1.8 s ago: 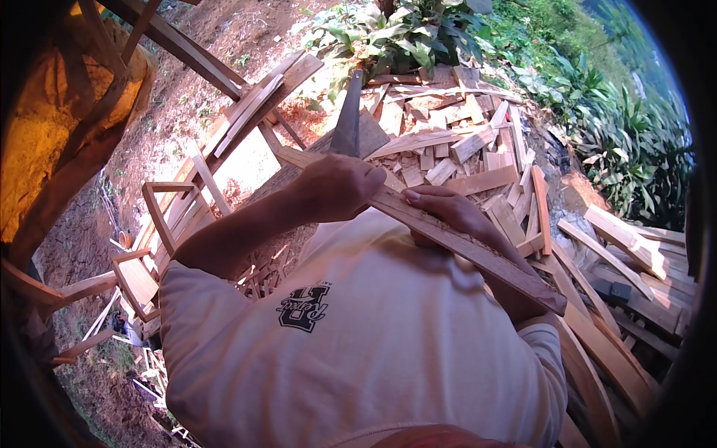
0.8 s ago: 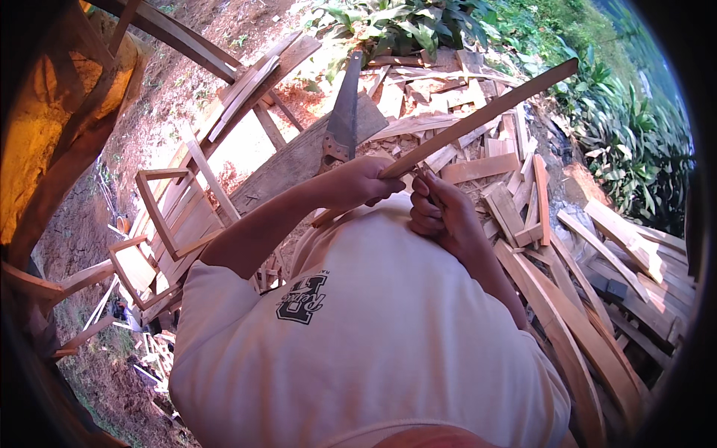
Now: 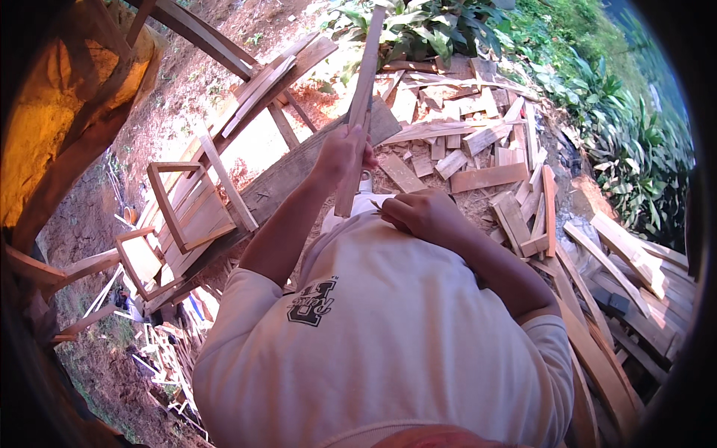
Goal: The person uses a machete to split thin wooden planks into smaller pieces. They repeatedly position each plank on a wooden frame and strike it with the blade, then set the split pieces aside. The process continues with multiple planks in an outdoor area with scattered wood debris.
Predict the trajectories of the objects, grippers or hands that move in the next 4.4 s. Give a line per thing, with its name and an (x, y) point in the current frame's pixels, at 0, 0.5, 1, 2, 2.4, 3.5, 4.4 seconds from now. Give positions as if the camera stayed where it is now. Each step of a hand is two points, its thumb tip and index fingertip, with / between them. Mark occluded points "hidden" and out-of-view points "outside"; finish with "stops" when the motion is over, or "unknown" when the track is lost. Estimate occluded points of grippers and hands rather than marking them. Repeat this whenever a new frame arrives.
long thin wooden slat: (361, 104) (344, 109) (327, 121) (346, 104) (340, 103) (347, 111) (347, 113)
hand saw with wooden handle: (359, 119) (359, 119) (359, 119) (393, 113) (392, 127) (358, 106) (357, 102)
left hand: (364, 130)/(373, 145) (340, 130)/(347, 130) (332, 138)/(331, 137) (364, 136)/(341, 108) (368, 149)/(340, 106) (342, 111)/(346, 121) (342, 111)/(347, 122)
right hand: (395, 211)/(403, 208) (443, 162)/(462, 152) (354, 203)/(352, 184) (414, 166)/(423, 175) (415, 171)/(422, 179) (402, 177)/(409, 185) (412, 175)/(417, 185)

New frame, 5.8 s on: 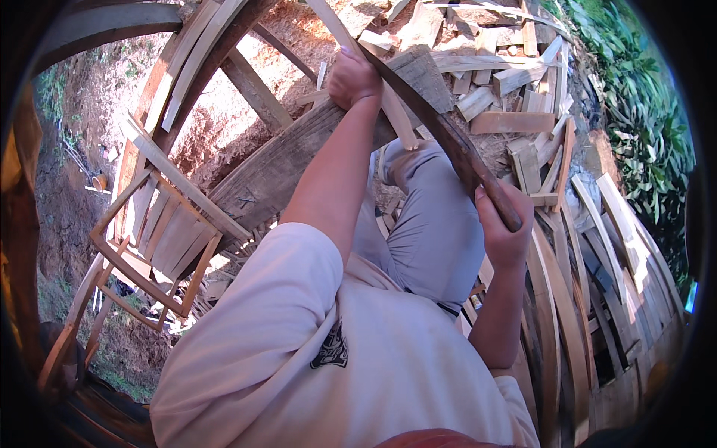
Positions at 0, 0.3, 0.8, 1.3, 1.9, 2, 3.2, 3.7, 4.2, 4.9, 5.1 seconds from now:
long thin wooden slat: (353, 52) (349, 44) (367, 47) (371, 50) (377, 51) (372, 51) (381, 42) stops
hand saw with wooden handle: (437, 123) (430, 113) (423, 113) (374, 47) (390, 67) (389, 81) (378, 31) (404, 93) (376, 29) (409, 91) (410, 88)
left hand: (344, 49)/(350, 64) (346, 48)/(352, 63) outside outside outside outside outside outside outside outside outside
right hand: (479, 192)/(480, 198) (482, 183)/(480, 187) (466, 189)/(464, 201) (404, 79)/(407, 91) (410, 117)/(412, 131) (421, 138)/(425, 156) (401, 74)/(403, 91) (439, 185)/(442, 205) (396, 52)/(400, 62) (455, 165)/(454, 189) (450, 156)/(451, 177)

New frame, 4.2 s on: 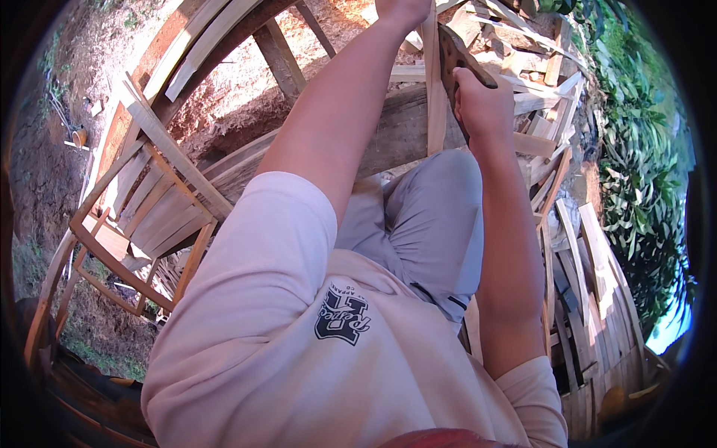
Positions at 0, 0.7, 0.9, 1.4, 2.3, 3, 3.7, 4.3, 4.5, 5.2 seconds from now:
hand saw with wooden handle: (447, 45) (478, 131) (476, 127) (451, 69) (451, 73) (457, 68) (466, 63) (489, 73) (493, 118) (490, 137)
left hand: outside outside outside outside outside (431, 63)/(422, 68) (430, 55)/(421, 68) (435, 56)/(427, 67) (433, 56)/(425, 67) (427, 55)/(417, 68)
right hand: (460, 76)/(461, 87) (504, 217)/(495, 235) (499, 206)/(493, 222) (473, 119)/(469, 133) (454, 137)/(451, 156) (468, 124)/(466, 143) (470, 91)/(468, 108) (522, 122)/(523, 150) (510, 190)/(504, 214) (505, 223)/(502, 242)

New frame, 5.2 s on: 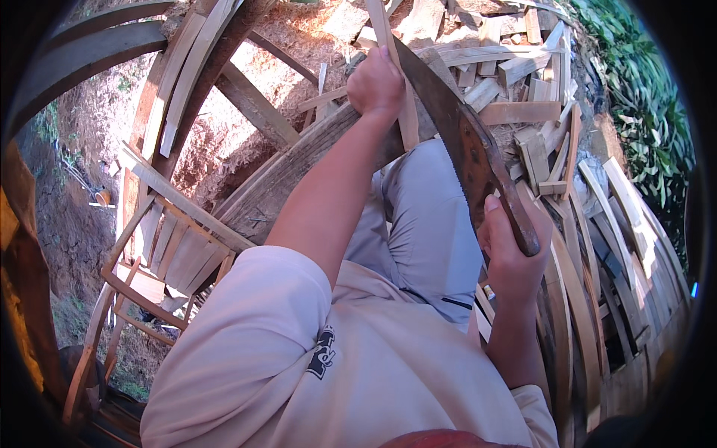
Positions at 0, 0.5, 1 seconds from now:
hand saw with wooden handle: (448, 114) (416, 82) (421, 98)
right hand: (488, 202)/(488, 225) (434, 149)/(437, 167) (430, 158)/(431, 169)

